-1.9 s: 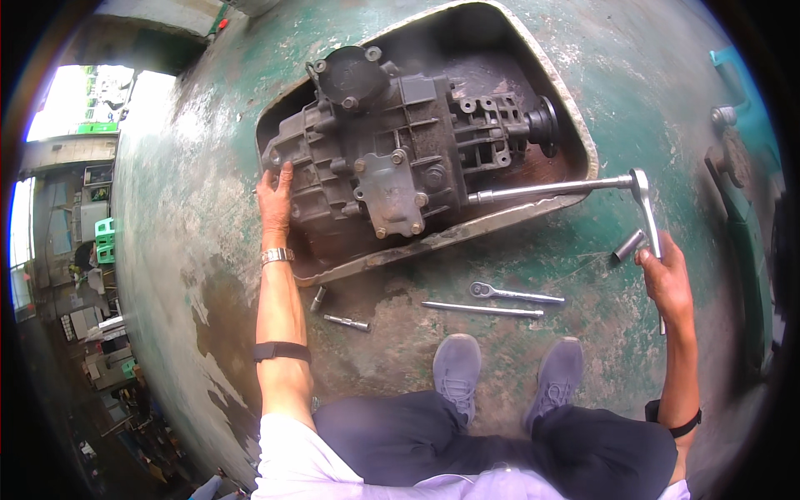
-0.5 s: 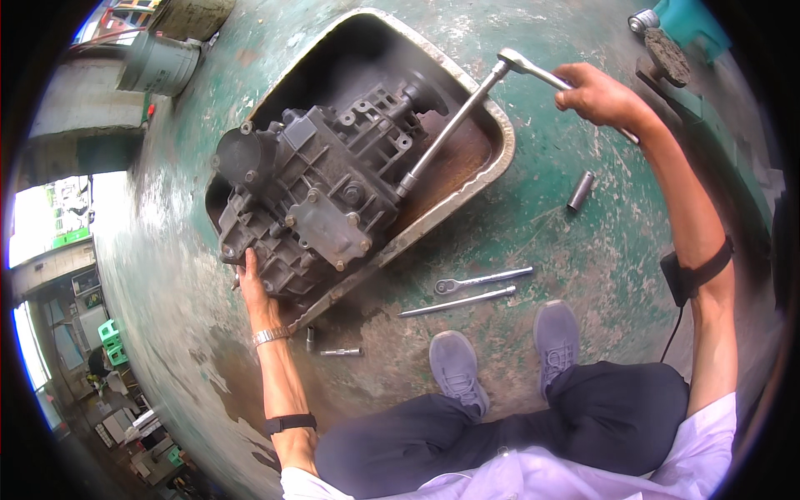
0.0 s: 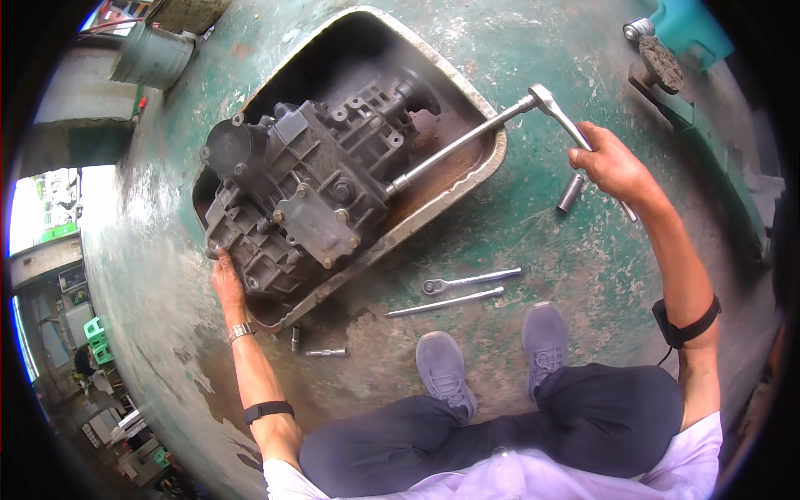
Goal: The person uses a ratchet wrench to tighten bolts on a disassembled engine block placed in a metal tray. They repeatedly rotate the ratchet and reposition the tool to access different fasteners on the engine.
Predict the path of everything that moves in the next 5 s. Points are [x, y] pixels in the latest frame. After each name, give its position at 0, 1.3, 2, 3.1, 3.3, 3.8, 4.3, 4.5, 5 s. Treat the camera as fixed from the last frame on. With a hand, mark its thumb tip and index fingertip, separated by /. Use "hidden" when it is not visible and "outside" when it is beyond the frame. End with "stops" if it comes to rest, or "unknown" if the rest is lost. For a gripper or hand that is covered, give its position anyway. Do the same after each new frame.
large chrome ratchet wrench with long extension and socket: [528, 102] [536, 111] [546, 122] [552, 129] [552, 128] [544, 125] [554, 138] [548, 129] [500, 74]
left hand: [222, 246]/[228, 252] [225, 257]/[233, 257] [225, 248]/[232, 259] [222, 251]/[242, 264] [223, 252]/[237, 262] [235, 249]/[243, 260] [235, 243]/[241, 260] stops
right hand: [572, 151]/[576, 152] [586, 183]/[586, 149] [587, 183]/[596, 182] [592, 188]/[600, 183] [593, 187]/[601, 183] [582, 190]/[601, 179] [589, 208]/[598, 204] [587, 195]/[597, 191] [556, 61]/[544, 71]

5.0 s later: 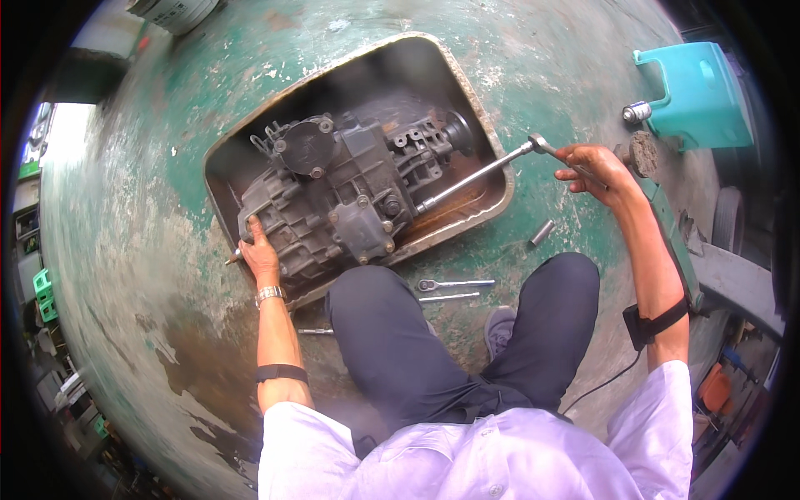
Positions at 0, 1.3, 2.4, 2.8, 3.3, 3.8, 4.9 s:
large chrome ratchet wrench with long extension and socket: [528, 147] [536, 165] [537, 176] [532, 165] [530, 160] [533, 173] [540, 176]
left hand: [254, 217]/[246, 234] [251, 209]/[255, 225] [253, 208]/[256, 220] [253, 209]/[252, 222] [251, 213]/[245, 229] [237, 222]/[238, 228] [240, 216]/[235, 231]
right hand: [571, 157]/[558, 154] [548, 78]/[539, 84] [574, 103]/[560, 102] [569, 91]/[555, 92] [571, 87]/[563, 102] [588, 121]/[583, 143] [563, 115]/[561, 133]

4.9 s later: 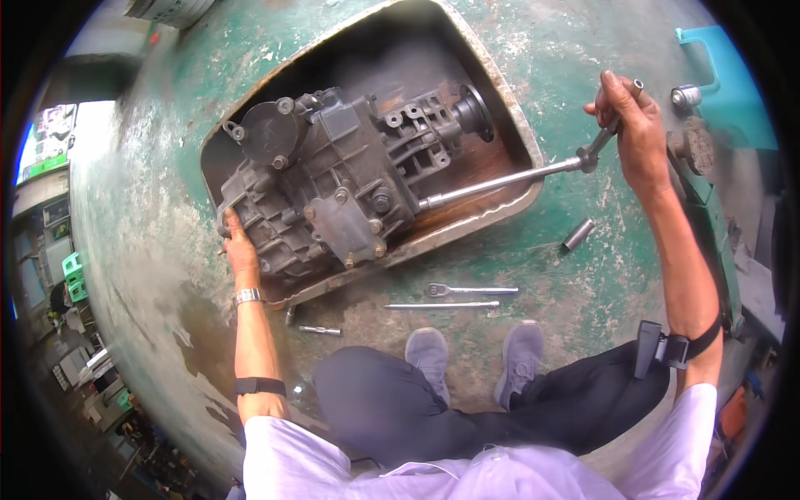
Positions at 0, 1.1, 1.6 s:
left hand: [230, 208]/[233, 222] [220, 207]/[212, 226] [410, 219]/[408, 199]
right hand: [602, 78]/[601, 103] [578, 118]/[572, 108] [566, 118]/[565, 106]

